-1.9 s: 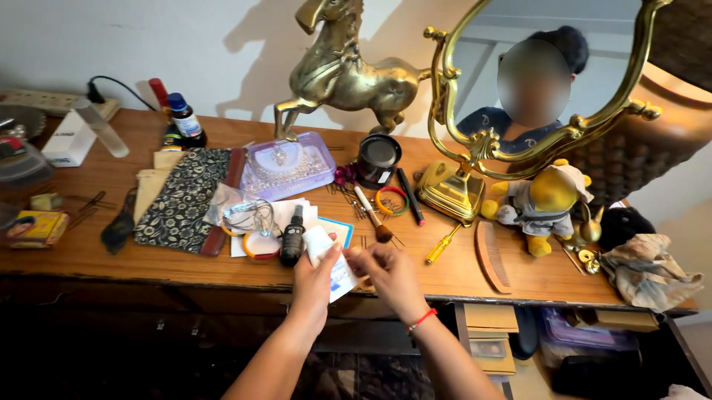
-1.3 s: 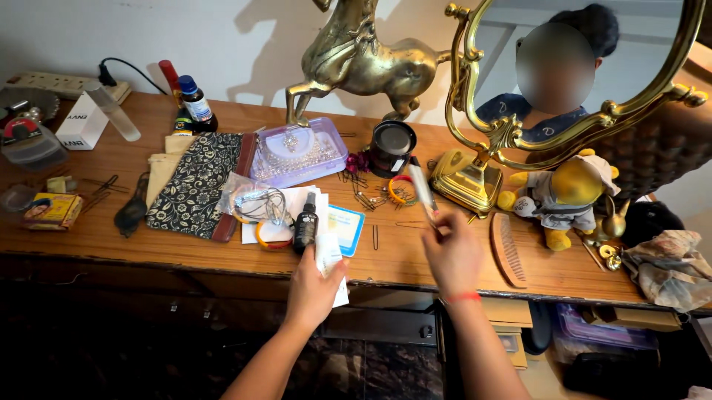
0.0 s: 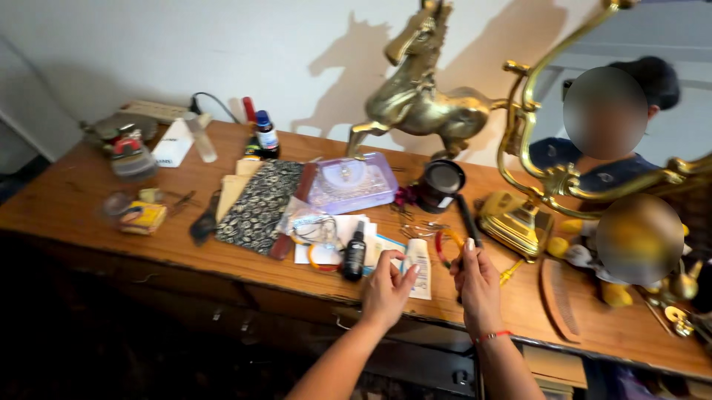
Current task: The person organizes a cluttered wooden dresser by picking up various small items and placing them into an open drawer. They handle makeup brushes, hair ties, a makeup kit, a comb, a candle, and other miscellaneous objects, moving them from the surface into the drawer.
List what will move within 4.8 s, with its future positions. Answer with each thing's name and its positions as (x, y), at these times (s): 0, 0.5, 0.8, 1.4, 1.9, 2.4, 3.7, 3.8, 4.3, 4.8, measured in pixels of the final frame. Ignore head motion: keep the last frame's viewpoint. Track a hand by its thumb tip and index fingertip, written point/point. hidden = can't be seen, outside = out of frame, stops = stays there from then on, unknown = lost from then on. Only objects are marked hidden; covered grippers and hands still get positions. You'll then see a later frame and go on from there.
orange and red bangles: (448, 248) (346, 249) (339, 244) (425, 248) outside outside outside outside (610, 364) outside
left hand: (417, 268)/(401, 258) (312, 248)/(314, 236) (305, 237)/(306, 232) (408, 257)/(411, 237) (584, 397)/(591, 379) outside (550, 394)/(559, 380) (550, 395)/(559, 380) outside/(561, 384) outside/(561, 386)
right hand: (469, 247)/(460, 262) (351, 272)/(356, 263) (344, 260)/(345, 257) (418, 252)/(407, 260) outside outside outside outside (591, 365)/(601, 359) outside

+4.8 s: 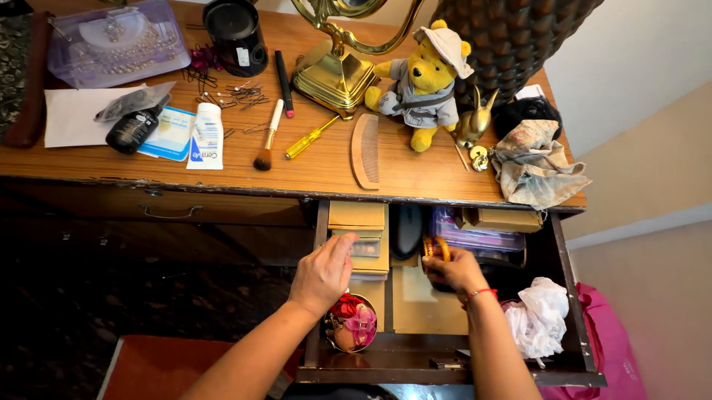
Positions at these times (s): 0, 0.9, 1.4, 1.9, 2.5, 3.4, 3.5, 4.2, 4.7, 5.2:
orange and red bangles: (435, 251) (428, 247) (429, 249) (428, 243) hidden hidden hidden hidden hidden (397, 330)
small black spray bottle: (133, 130) (133, 130) (133, 130) (133, 130) (133, 130) (133, 130) (133, 130) (127, 115) (180, 89) (391, 284)
clear plastic bag with black cord: (133, 103) (133, 103) (133, 103) (133, 103) (133, 103) (133, 103) (133, 103) (121, 82) (232, 71) (455, 266)
left hand: (347, 254)/(353, 236) (352, 262)/(359, 243) (353, 263)/(359, 249) (355, 267)/(358, 257) (356, 269)/(361, 261) (316, 221)/(307, 221) (267, 196)/(257, 196) (140, 128)/(87, 86) (165, 103)/(186, 92) (389, 306)/(396, 272)
right hand: (427, 258)/(429, 254) (417, 262)/(439, 247) (428, 263)/(441, 257) (420, 253)/(435, 256) (387, 328)/(397, 319) (349, 216)/(362, 223) (315, 212)/(330, 211) (174, 88)/(178, 85) (311, 90)/(313, 77) (478, 267)/(484, 257)

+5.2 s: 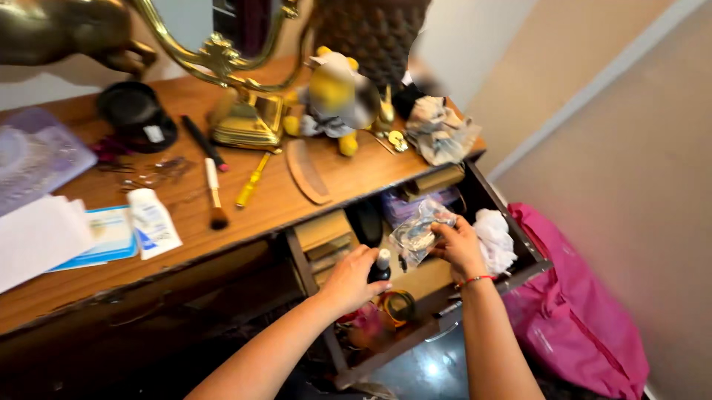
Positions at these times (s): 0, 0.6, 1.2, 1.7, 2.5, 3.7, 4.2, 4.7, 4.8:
clear plastic bag with black cord: (421, 231) (435, 244) (417, 292) (421, 273) (282, 267) (166, 242) (85, 243) stops
white paper sheets: (39, 239) (39, 239) (39, 239) (39, 239) (39, 239) (87, 241) (68, 238) stops
blue-bordered card: (105, 237) (105, 237) (105, 237) (105, 237) (105, 237) (79, 251) (83, 245) stops
lilac plastic jewelry box with necklace: (36, 158) (36, 158) (36, 158) (36, 158) (36, 158) (36, 158) (36, 158) (30, 177) (23, 178)
left hand: (387, 287)/(380, 257) (370, 277)/(371, 274) (383, 266)/(376, 256) (378, 278)/(369, 268) (250, 259)/(252, 251) (59, 278)/(66, 260) (42, 280)/(1, 246) (81, 284)/(20, 246) (84, 282)/(20, 244)
right hand: (437, 225)/(437, 216) (439, 240)/(436, 233) (423, 288)/(417, 276) (431, 258)/(425, 261) (306, 261)/(297, 219) (190, 196)/(191, 198) (85, 170)/(103, 152) (80, 151)/(107, 160) (77, 150)/(96, 160)

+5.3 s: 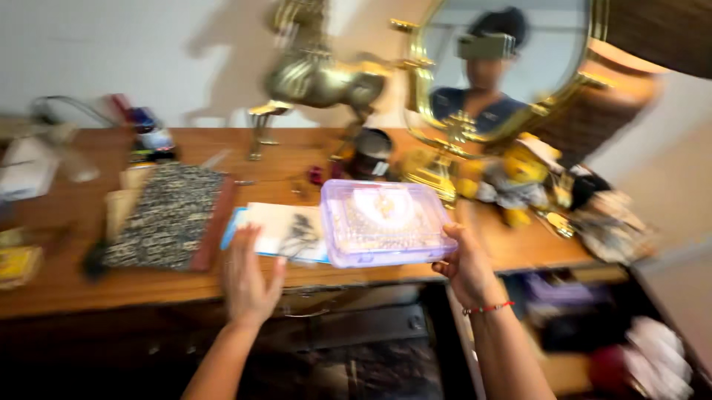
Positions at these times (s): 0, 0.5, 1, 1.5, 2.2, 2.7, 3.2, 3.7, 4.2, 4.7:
lilac plastic jewelry box with necklace: (386, 222) (564, 309) (556, 310) (556, 302) (489, 280) (523, 314) (578, 327) (584, 344) (597, 363) (593, 361)
pink cup of cosmetics with white cloth: (645, 361) (645, 361) (626, 355) (611, 353) (588, 288) (548, 228) (545, 216) stops
glossy black pouch: (581, 329) (581, 329) (581, 329) (581, 329) (581, 329) (581, 329) (561, 333) (668, 304) (674, 336) (571, 318)
left hand: (286, 257)/(263, 225) (511, 296)/(493, 275) (516, 300)/(490, 274) (511, 295)/(484, 276) (435, 287)/(418, 266) (463, 298)/(446, 275) (528, 317)/(500, 282) (541, 339)/(515, 304) (555, 374)/(529, 320) (560, 384)/(524, 333)
right hand: (450, 226)/(439, 228) (627, 330)/(606, 319) (611, 366)/(634, 325) (608, 395)/(606, 327) (613, 331)/(597, 261) (565, 260)/(564, 193) (569, 338)/(563, 308) (673, 310)/(693, 300) (676, 331)/(682, 320) (576, 307)/(569, 303)

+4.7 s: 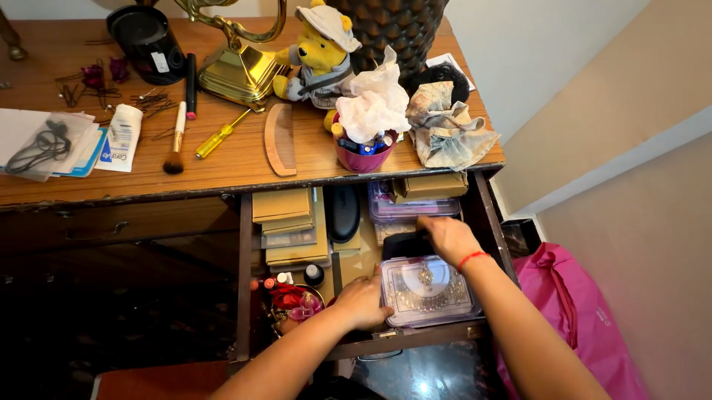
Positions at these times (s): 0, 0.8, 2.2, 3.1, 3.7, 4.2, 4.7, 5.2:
orange and red bangles: (344, 317) (344, 317) (457, 247) (434, 287) (464, 295) stops
pink cup of cosmetics with white cloth: (367, 123) (374, 120) (376, 302) (366, 307) (359, 306) stops
left hand: (392, 313)/(374, 263) (397, 156)/(327, 96) (347, 330)/(364, 267) (396, 327)/(400, 318) (370, 265)/(378, 238) (229, 211)/(225, 187) (201, 206)/(203, 191) (145, 177)/(143, 184)
right hand: (428, 235)/(423, 231) (450, 245)/(456, 243) (462, 241)/(468, 233) (429, 299)/(433, 291) (391, 199)/(371, 216) (381, 164)/(386, 152) (401, 146)/(404, 129) (246, 145)/(256, 148)

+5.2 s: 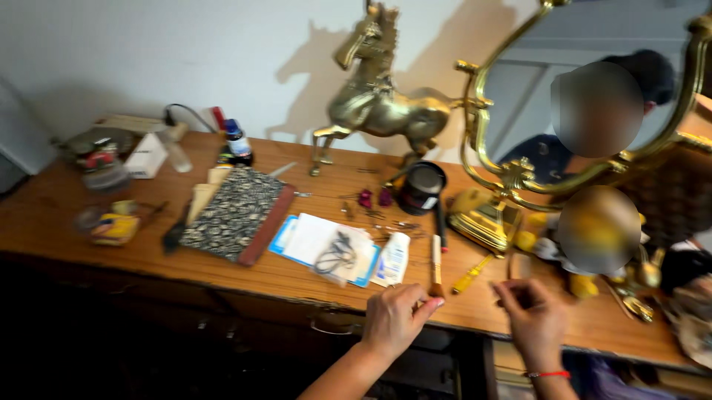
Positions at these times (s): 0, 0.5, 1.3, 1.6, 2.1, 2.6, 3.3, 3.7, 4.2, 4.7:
black cylindrical tin: (421, 189) (406, 184) (435, 276) (479, 301) (515, 328) (535, 347) (493, 345) (493, 352) (438, 354) (394, 303)
round black tin lid: (425, 177) (408, 173) (468, 282) (517, 314) (548, 344) (575, 365) (598, 326) stops
grey foam insert: hidden hidden hidden hidden hidden hidden (504, 344) (533, 364) (552, 295) hidden
left hand: (434, 303)/(422, 305) (319, 262)/(313, 244) (430, 265)/(415, 229) (465, 273)/(464, 255) (506, 285)/(503, 292) (523, 307)/(518, 303) (466, 302)/(501, 306) (474, 310)/(503, 319) (408, 310)/(453, 309) (387, 290)/(354, 253)
right hand: (498, 285)/(502, 288) (388, 188)/(420, 162) (480, 272)/(465, 251) (524, 306)/(516, 278) (539, 367)/(551, 309) (579, 399)/(579, 330) (581, 355)/(579, 331) (538, 384)/(538, 341) (578, 303)/(556, 280) (424, 285)/(393, 275)

